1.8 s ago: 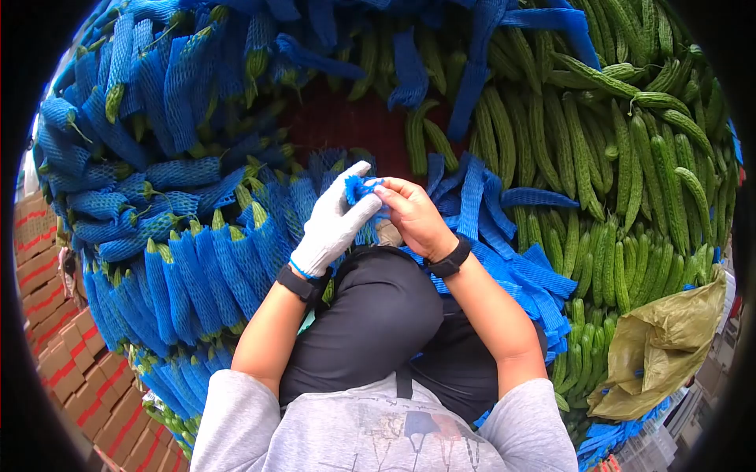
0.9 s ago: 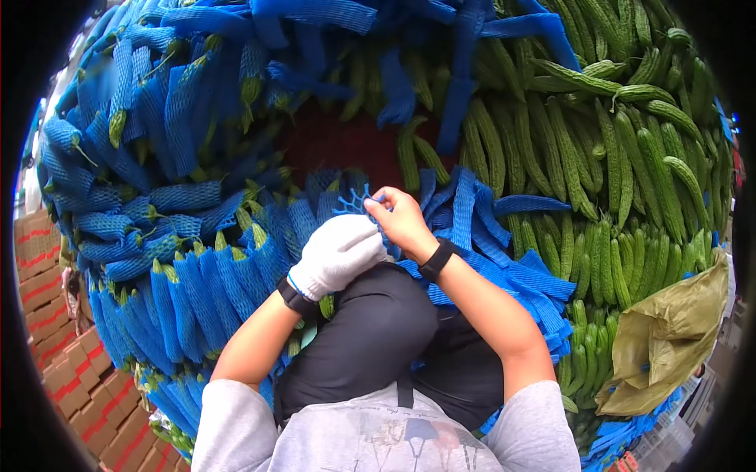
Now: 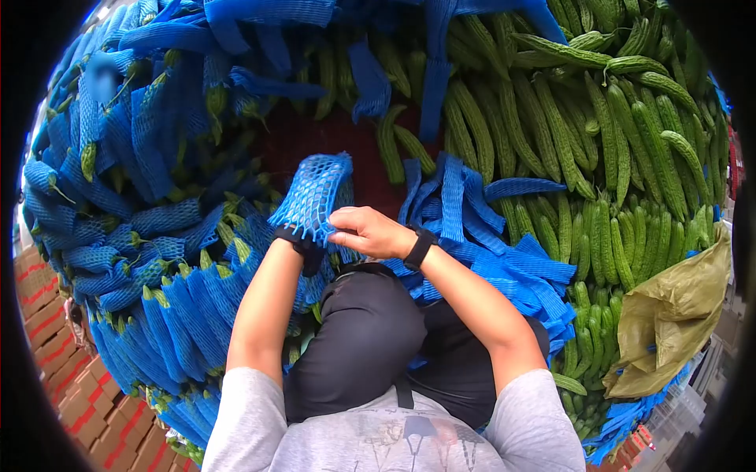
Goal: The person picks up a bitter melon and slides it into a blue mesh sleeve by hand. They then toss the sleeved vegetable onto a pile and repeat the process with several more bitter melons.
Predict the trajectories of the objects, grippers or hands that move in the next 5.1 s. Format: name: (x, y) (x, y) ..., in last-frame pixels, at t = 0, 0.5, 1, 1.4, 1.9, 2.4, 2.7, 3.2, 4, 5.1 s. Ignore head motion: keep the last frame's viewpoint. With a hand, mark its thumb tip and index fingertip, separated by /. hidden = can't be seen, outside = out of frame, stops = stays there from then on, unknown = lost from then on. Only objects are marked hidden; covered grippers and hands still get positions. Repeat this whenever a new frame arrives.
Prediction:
blue foam mesh sleeve: (313, 196) (318, 227) (289, 240) (265, 347) (257, 409) (252, 346) (224, 345) (215, 365) (184, 402) hidden
curved green bitter melon: (389, 144) (388, 137) (440, 162) (419, 312) (302, 288) (250, 358) (224, 347) (216, 360) (179, 413) hidden
left hand: (336, 183)/(337, 164) (336, 208)/(332, 188) (297, 203)/(320, 175) (329, 355)/(334, 252) (278, 322)/(268, 293) (248, 385)/(228, 361) (221, 371)/(216, 352) (215, 380)/(214, 369) (185, 410)/(176, 383) (208, 356)/(201, 351)
right hand: (332, 241)/(333, 235) (389, 176)/(402, 160) (478, 187)/(455, 190) (514, 279)/(459, 291) (211, 406)/(202, 407) (302, 258)/(320, 251) (270, 359)/(283, 313) (272, 381)/(282, 378) (241, 438)/(214, 407) (443, 224)/(444, 218)

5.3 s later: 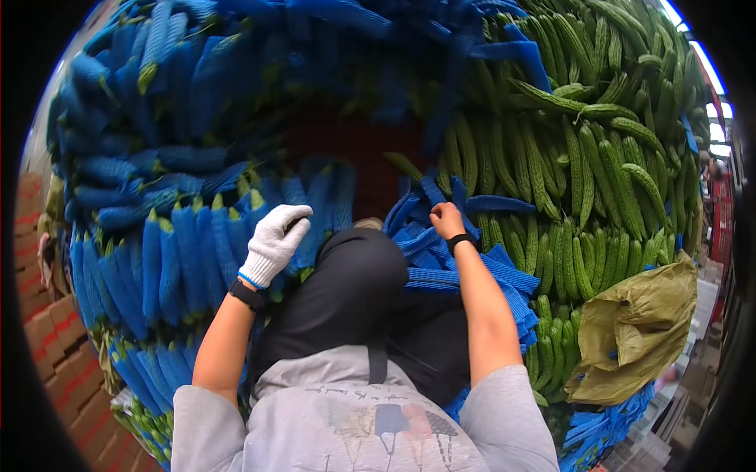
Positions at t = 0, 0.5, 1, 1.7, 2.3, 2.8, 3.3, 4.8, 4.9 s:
blue foam mesh sleeve: (432, 192) (435, 191) (410, 172) (377, 202) (397, 199) (423, 160) (365, 154) (317, 244) (295, 263)
small green bitter melon: (404, 165) (404, 165) (404, 165) (404, 165) (404, 165) (404, 165) (404, 165) (349, 194) (353, 174)
left hand: (304, 223)/(305, 213) (358, 203)/(358, 195) (341, 192)/(347, 190) (396, 221)/(395, 172) (398, 263)/(421, 257) (374, 204)/(375, 193) (366, 156)/(373, 143) (366, 221)/(360, 176) (350, 234)/(343, 189)
right hand: (431, 215)/(432, 212) (437, 213)/(438, 208) (425, 199)/(425, 185) (387, 241)/(389, 224) (416, 180)/(408, 183) (365, 231)/(366, 207) (366, 211)/(360, 200) (355, 198)/(365, 185) (326, 211)/(333, 203)

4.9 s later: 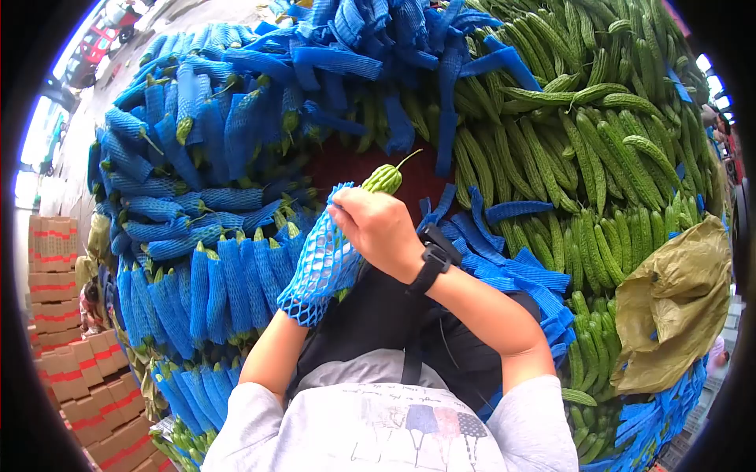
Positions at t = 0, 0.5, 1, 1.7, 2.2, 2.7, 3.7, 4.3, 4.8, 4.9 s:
blue foam mesh sleeve: (321, 260) (289, 269) (251, 251) (170, 394) hidden hidden hidden hidden hidden hidden
small green bitter melon: (369, 194) (309, 245) (275, 240) (171, 397) hidden hidden hidden hidden hidden hidden
blue foam mesh sleeve: hidden hidden hidden hidden hidden hidden (304, 266) (360, 211) (327, 196) (333, 202)
left hand: (365, 235)/(356, 200) (288, 280)/(296, 253) (196, 290)/(207, 275) (188, 395)/(166, 403) (248, 285)/(237, 269) (318, 249)/(314, 235) (278, 289)/(268, 262) (336, 291)/(343, 277) (347, 215)/(349, 203) (353, 197)/(356, 179)
right hand: (338, 209)/(342, 203) (326, 243)/(318, 200) (296, 277)/(290, 232) (410, 246)/(405, 238) (478, 227)/(478, 224) (474, 253)/(481, 243) (325, 254)/(323, 236) (316, 238)/(326, 235) (364, 237)/(361, 217) (367, 239)/(365, 221)

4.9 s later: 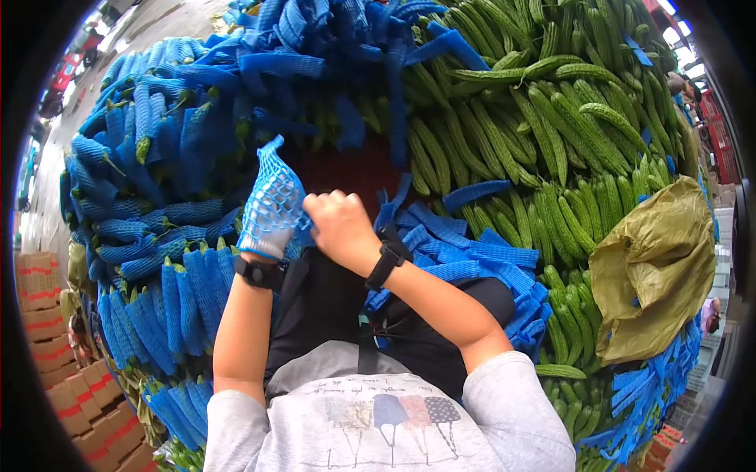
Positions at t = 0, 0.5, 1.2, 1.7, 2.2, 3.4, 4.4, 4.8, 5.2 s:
blue foam mesh sleeve: (274, 201) (289, 214) (317, 204) (289, 251) (269, 248) (239, 259) (180, 335) (156, 410) (169, 408)
green bitter melon: (424, 160) (420, 147) (410, 134) (314, 111) (272, 169) (222, 277) (158, 354) (144, 417) (159, 412)
left hand: (294, 194)/(296, 177) (304, 182)/(315, 175) (345, 199)/(350, 177) (317, 224)/(315, 195) (284, 280)/(274, 242) (241, 308)/(200, 274) (202, 355)/(169, 335) (171, 415)/(148, 411) (182, 413)/(170, 416)
right hand: (309, 232)/(303, 215) (423, 173)/(426, 169) (408, 138)/(393, 146) (326, 200)/(329, 201) (293, 165)/(299, 164) (270, 284)/(212, 243) (223, 299)/(201, 266) (339, 234)/(336, 223) (363, 232)/(357, 221)

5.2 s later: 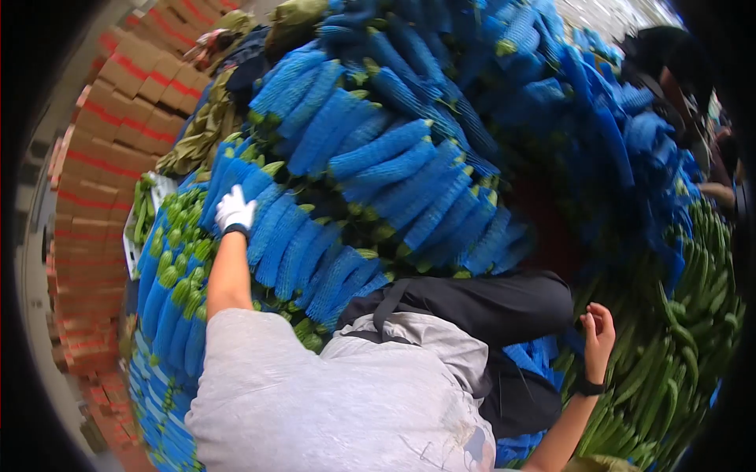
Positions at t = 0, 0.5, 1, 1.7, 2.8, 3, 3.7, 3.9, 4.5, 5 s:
blue foam mesh sleeve: hidden hidden (551, 290) (622, 298) (607, 371) (617, 378) (620, 305) (619, 299) (632, 305) (628, 300)
long green bitter melon: hidden hidden hidden hidden hidden hidden hidden hidden (666, 302) (658, 280)
left hand: (253, 204)/(236, 190) (341, 169)/(336, 149) (567, 252)/(576, 242) (629, 329)/(636, 299) (587, 374)/(614, 352) (585, 399)/(614, 395) (586, 324)/(597, 319) (601, 312)/(610, 302) (648, 294)/(648, 300) (633, 297)/(631, 302)
right hand: (589, 316)/(591, 306) (567, 339)/(568, 339) (539, 291)/(552, 289) (620, 333)/(625, 332) (617, 372)/(614, 366) (610, 367)/(610, 370) (604, 350)/(617, 347) (587, 347)/(603, 341) (584, 311)/(588, 311) (569, 292)/(577, 296)

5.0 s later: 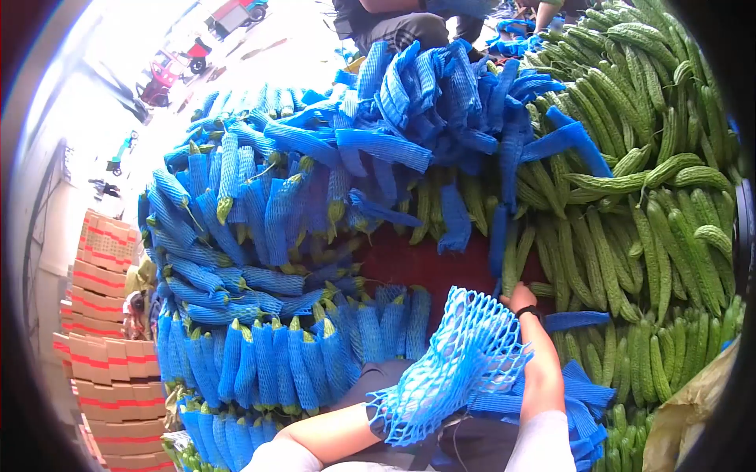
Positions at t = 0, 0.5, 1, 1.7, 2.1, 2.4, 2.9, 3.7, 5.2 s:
blue foam mesh sleeve: (451, 363) (426, 405) (370, 452) (345, 468) (421, 452) outside outside outside hidden
long green bitter melon: (510, 260) hidden hidden hidden outside outside outside hidden hidden
left hand: (459, 352)/(471, 352) (483, 413)/(482, 404) (421, 461)/(435, 427) (385, 454)/(380, 441) outside/(340, 465) outside (335, 462)/(362, 461) outside (483, 426)/(496, 415)
right hand: (501, 298)/(517, 288) (547, 339)/(537, 329) (407, 461)/(437, 430) outside (558, 421)/(546, 401) (521, 468)/(600, 397) (556, 465)/(632, 433) unknown

